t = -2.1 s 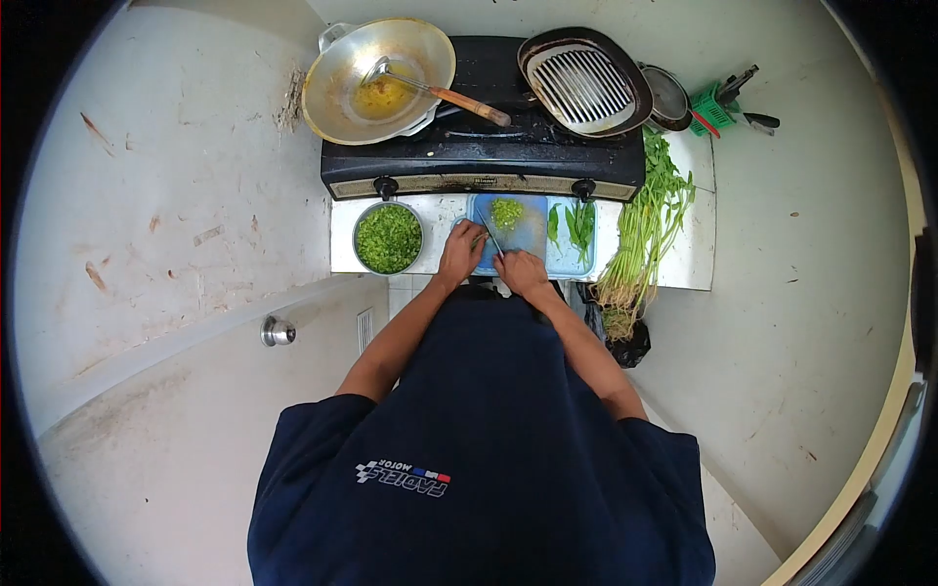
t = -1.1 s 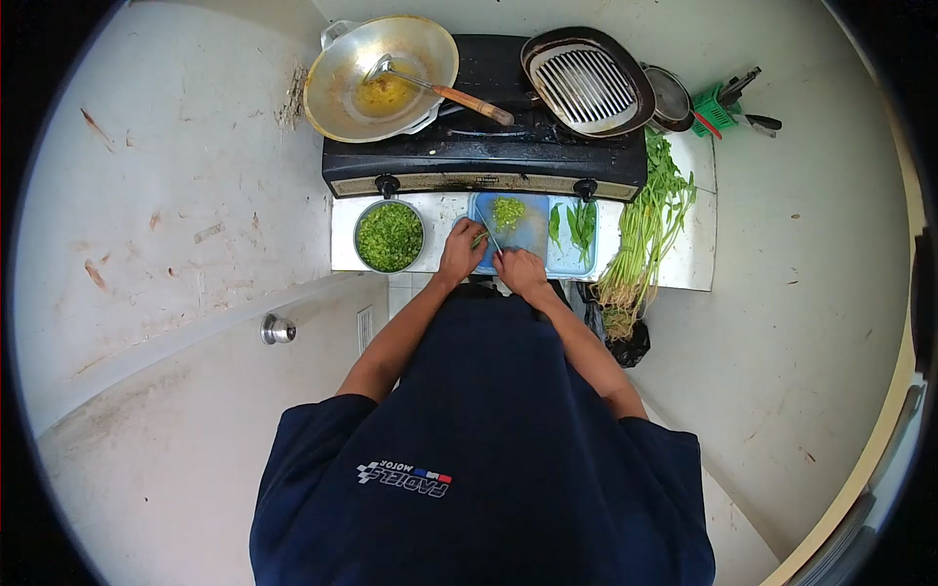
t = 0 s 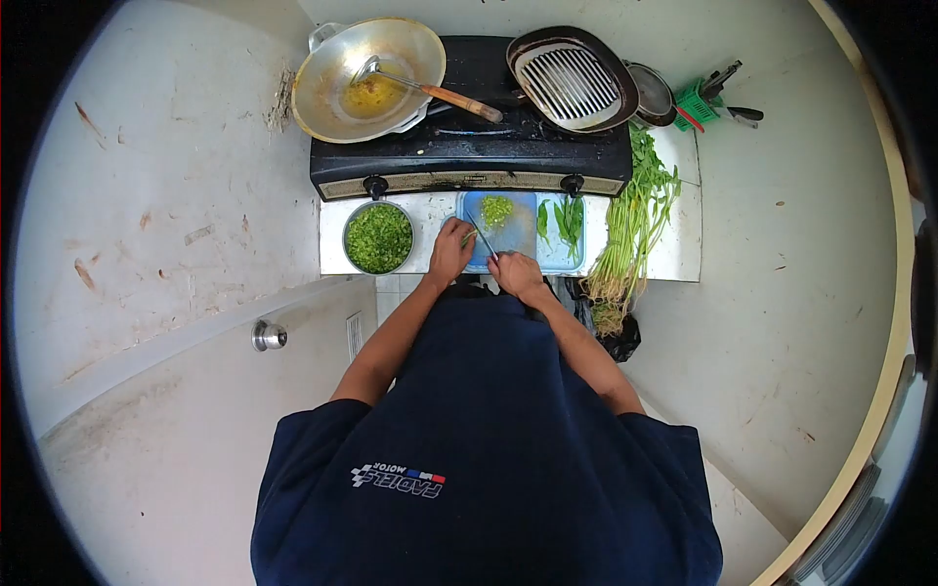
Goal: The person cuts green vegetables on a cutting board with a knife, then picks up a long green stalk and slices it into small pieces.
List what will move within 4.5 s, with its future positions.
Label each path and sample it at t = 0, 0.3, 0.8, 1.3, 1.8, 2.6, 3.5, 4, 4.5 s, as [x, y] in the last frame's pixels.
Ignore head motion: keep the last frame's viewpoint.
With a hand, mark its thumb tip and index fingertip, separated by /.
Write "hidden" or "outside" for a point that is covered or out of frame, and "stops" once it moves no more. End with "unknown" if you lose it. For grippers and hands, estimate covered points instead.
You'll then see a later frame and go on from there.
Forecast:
small kitchen knife: [485, 243] [490, 246] [492, 248] [504, 233] [499, 238] [489, 235] [495, 244] stops
right hand: [489, 260]/[500, 267] [495, 265]/[507, 272] [498, 264]/[510, 271] [508, 248]/[522, 255] [505, 255]/[517, 254] [497, 253]/[506, 256] [502, 259]/[511, 264] [510, 257]/[520, 261] [503, 260]/[513, 264]

